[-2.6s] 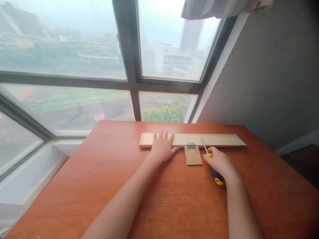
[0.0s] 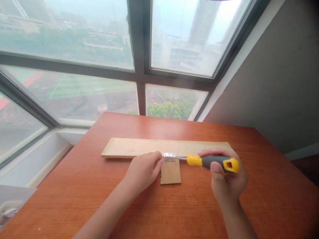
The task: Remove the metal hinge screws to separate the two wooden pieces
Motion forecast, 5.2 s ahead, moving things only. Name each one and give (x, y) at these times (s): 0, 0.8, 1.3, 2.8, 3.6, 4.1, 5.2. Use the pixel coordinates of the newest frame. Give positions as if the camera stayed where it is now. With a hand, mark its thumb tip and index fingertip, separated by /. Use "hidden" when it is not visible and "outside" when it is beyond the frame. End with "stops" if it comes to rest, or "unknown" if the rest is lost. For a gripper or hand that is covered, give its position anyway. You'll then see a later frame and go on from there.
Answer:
yellow and black screwdriver: (204, 161) (193, 164) (176, 152) (182, 150) (181, 147) (206, 150) (197, 150)
left hand: (160, 161)/(160, 164) (161, 160)/(165, 161) (168, 160)/(173, 162) (174, 159)/(177, 164) (175, 157)/(173, 157) (169, 156)/(173, 157) (164, 160)/(161, 169)
right hand: (212, 161)/(212, 154) (189, 170)/(194, 153) (178, 160)/(176, 136) (186, 150)/(177, 127) (178, 146)/(178, 126) (209, 147)/(203, 134) (195, 148)/(194, 139)

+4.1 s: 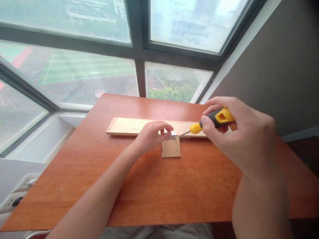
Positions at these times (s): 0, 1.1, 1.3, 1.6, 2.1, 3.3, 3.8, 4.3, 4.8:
yellow and black screwdriver: (206, 123) (197, 124) (193, 122) (194, 119) (193, 117) (192, 107) (191, 105) stops
small hinged wooden square: (171, 147) (171, 147) (171, 147) (172, 147) (172, 147) (173, 139) (171, 134) stops
left hand: (169, 133)/(173, 134) (164, 137)/(161, 145) (162, 144)/(162, 143) (167, 144)/(163, 141) (170, 148)/(165, 147) (170, 140)/(166, 138) (169, 134)/(166, 135) (170, 137)/(168, 133) (168, 138)/(168, 132)
right hand: (209, 120)/(205, 107) (196, 121)/(195, 113) (195, 121)/(187, 109) (196, 111)/(191, 108) (196, 112)/(188, 104) (189, 98)/(194, 95) (191, 93)/(192, 93) (192, 94)/(192, 93) (189, 96)/(191, 92)

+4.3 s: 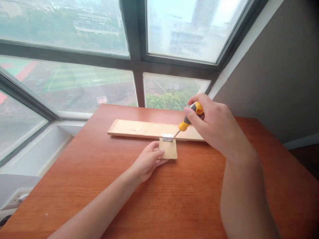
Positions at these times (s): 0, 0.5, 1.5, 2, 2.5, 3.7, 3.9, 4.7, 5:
right hand: (189, 110)/(189, 108) (186, 112)/(188, 106) (190, 117)/(185, 106) (190, 115)/(186, 109) (192, 113)/(188, 106) (188, 113)/(187, 108) (189, 113)/(186, 109) (188, 118)/(184, 104) (190, 117)/(185, 104)

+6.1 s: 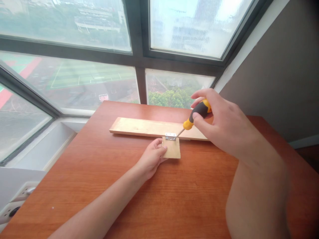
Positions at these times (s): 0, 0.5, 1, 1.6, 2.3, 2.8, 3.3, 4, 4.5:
yellow and black screwdriver: (193, 118) (193, 119) (194, 117) (188, 116) (193, 111) (184, 113) stops
right hand: (198, 116)/(191, 101) (195, 108)/(193, 99) (194, 107)/(197, 102) (194, 115)/(191, 100) (199, 108)/(196, 88) (190, 111)/(185, 94) (187, 113)/(184, 95) stops

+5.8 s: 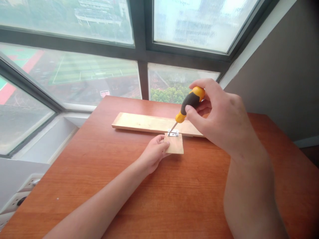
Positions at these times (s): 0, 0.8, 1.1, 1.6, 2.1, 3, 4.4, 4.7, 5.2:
right hand: (191, 108)/(188, 91) (185, 107)/(186, 94) (186, 108)/(185, 93) (184, 111)/(183, 98) (181, 107)/(186, 101) (184, 107)/(181, 95) (186, 108)/(180, 93) (184, 105)/(181, 94) (188, 109)/(180, 91)

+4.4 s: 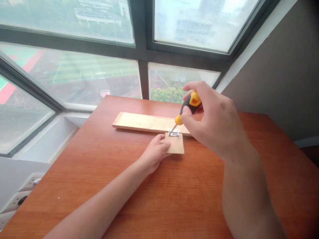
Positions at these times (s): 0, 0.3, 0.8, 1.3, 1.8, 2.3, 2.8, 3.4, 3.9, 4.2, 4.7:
right hand: (188, 108)/(181, 92) (186, 104)/(182, 94) (189, 109)/(181, 91) (188, 110)/(182, 89) (186, 104)/(183, 92) (188, 104)/(185, 91) (192, 110)/(184, 93) (191, 110)/(181, 93) (189, 111)/(184, 97) (195, 113)/(183, 97) (190, 114)/(185, 96)

